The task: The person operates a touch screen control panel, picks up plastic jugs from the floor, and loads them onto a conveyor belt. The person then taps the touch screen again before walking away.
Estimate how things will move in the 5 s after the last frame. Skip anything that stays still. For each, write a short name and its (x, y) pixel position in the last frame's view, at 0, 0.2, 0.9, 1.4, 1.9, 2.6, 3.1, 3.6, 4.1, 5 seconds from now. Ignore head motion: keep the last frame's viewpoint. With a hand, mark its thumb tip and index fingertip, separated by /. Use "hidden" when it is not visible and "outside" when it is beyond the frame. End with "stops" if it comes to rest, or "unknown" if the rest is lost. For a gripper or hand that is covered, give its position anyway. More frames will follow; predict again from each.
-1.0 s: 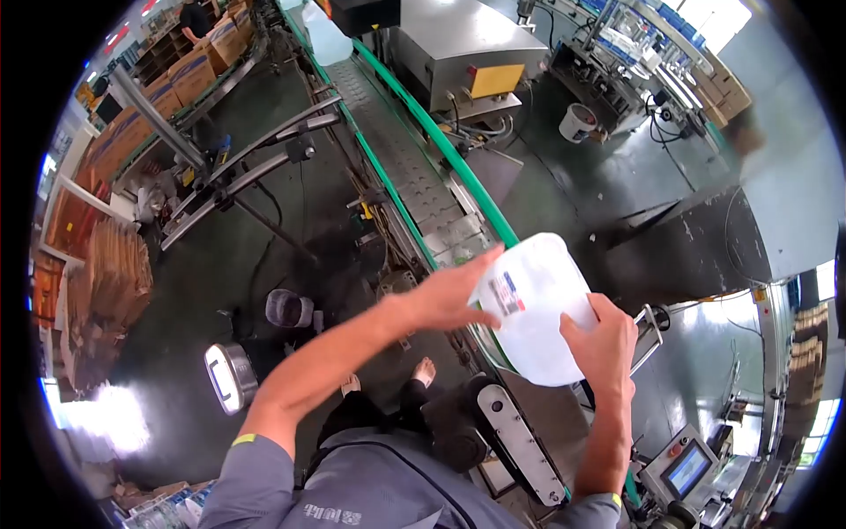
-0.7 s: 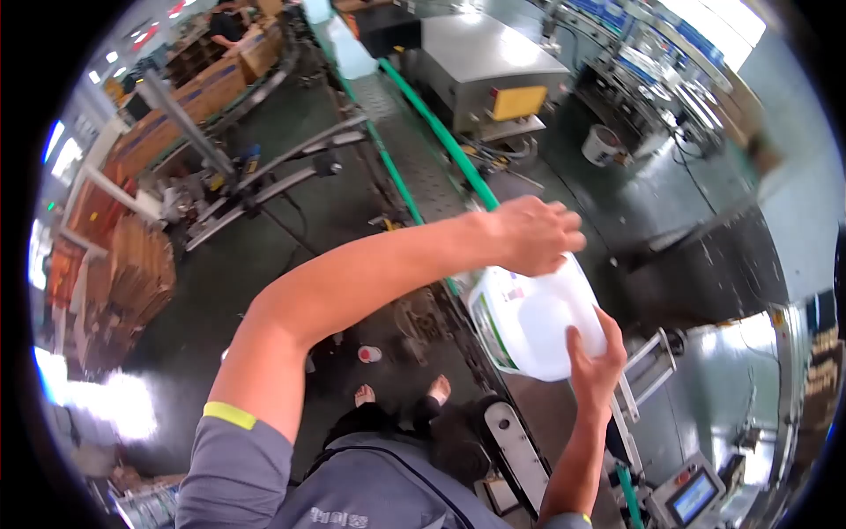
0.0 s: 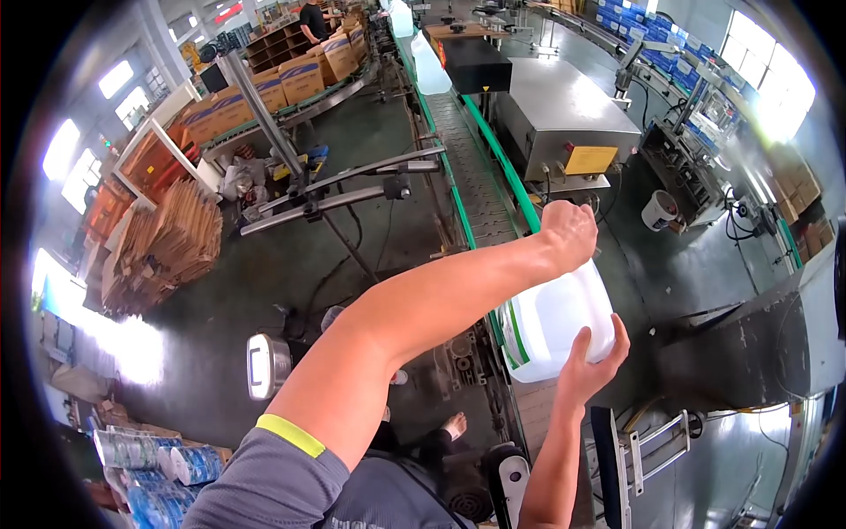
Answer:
white plastic jug with green label: (555, 315) (552, 304) (536, 268) (524, 234) (507, 203) (490, 177) (487, 171) (488, 150) (488, 150) hidden
left hand: (579, 240)/(570, 227) (572, 228)/(570, 220) (558, 194)/(552, 183) (314, 398)/(306, 395) (277, 442)/(278, 449) (274, 464)/(276, 472) (273, 469)/(274, 476) (268, 425)/(271, 433) (256, 425)/(259, 430) (224, 503)/(225, 505)
right hand: (586, 334)/(614, 319) (584, 319)/(609, 306) (565, 278)/(588, 265) (547, 241)/(579, 225) (527, 197)/(553, 181) (509, 154)/(524, 139) (502, 148)/(526, 137) (456, 312)/(466, 290) (352, 457)/(353, 448) (284, 416)/(289, 416)

